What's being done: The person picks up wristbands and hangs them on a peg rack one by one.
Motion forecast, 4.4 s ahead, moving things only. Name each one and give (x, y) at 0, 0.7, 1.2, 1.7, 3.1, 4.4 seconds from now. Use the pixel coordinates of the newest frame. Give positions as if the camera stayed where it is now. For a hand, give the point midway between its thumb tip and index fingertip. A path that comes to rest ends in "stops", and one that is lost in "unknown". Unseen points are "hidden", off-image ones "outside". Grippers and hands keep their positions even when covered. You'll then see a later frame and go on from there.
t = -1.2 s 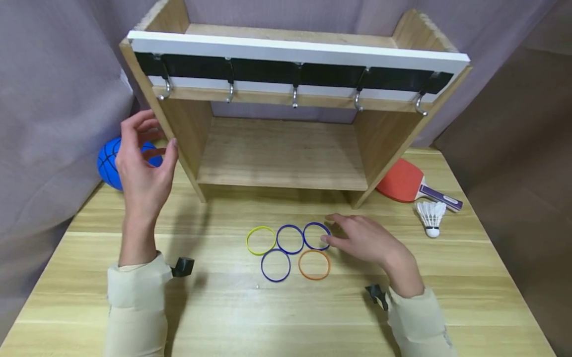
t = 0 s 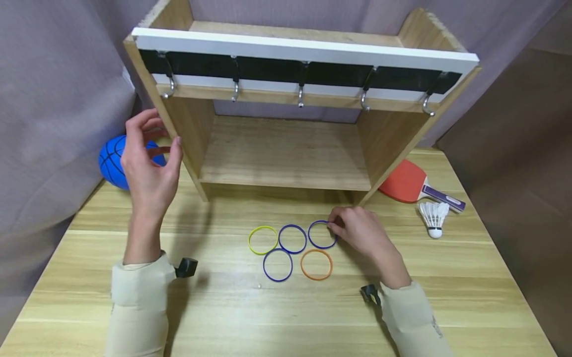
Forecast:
blue silicone wristband: (323, 234) (321, 237) (312, 229) (205, 168) (173, 114) (173, 116)
right hand: (338, 224) (334, 228) (329, 223) (243, 161) (220, 119) (335, 254)

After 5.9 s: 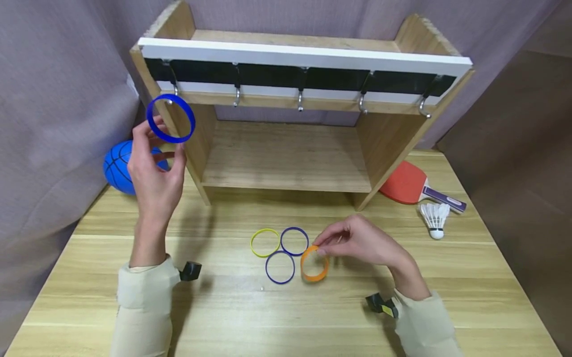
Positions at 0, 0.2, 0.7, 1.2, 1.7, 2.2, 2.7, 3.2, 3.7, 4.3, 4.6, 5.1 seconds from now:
orange silicone wristband: (314, 264) (281, 241) (239, 127) (242, 118) stops
blue silicone wristband: (294, 241) (294, 241) (294, 241) (294, 241) (294, 241) (294, 241) (294, 241) (300, 238) (299, 239) (282, 212) (299, 131) (301, 120)
right hand: (326, 249) (304, 227) (280, 128) (277, 119) (289, 125) (318, 191) (315, 232) (321, 231) (314, 228) (308, 202) (332, 141) (335, 131)

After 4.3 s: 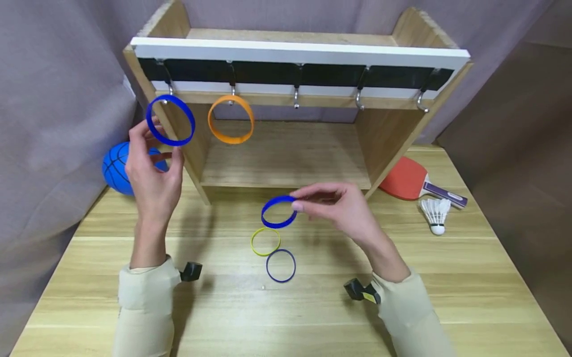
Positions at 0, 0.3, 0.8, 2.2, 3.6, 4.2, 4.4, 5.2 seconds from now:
blue silicone wristband: (280, 211) (294, 129) (297, 118) (294, 122) stops
blue silicone wristband: (281, 266) (281, 266) (281, 266) (281, 266) (298, 257) (298, 211) (364, 139) (359, 121)
right hand: (307, 200) (329, 139) (333, 128) (300, 240) (311, 244) (330, 200) (382, 153) (393, 130)

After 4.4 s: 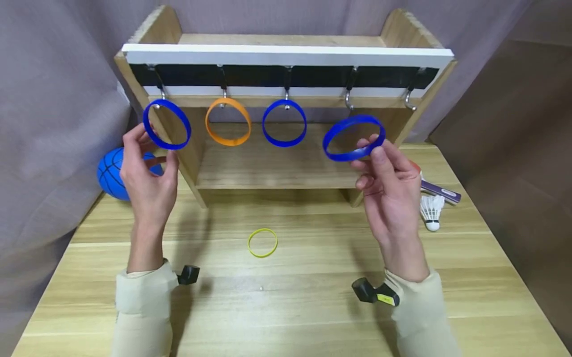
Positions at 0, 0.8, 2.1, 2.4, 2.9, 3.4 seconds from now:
blue silicone wristband: (354, 138) (350, 121) (342, 121) stops
yellow silicone wristband: (263, 243) (263, 243) (262, 241) (263, 241) (273, 232) (324, 180)
right hand: (373, 152) (383, 129) (279, 230) (281, 231) (291, 219) (350, 168)

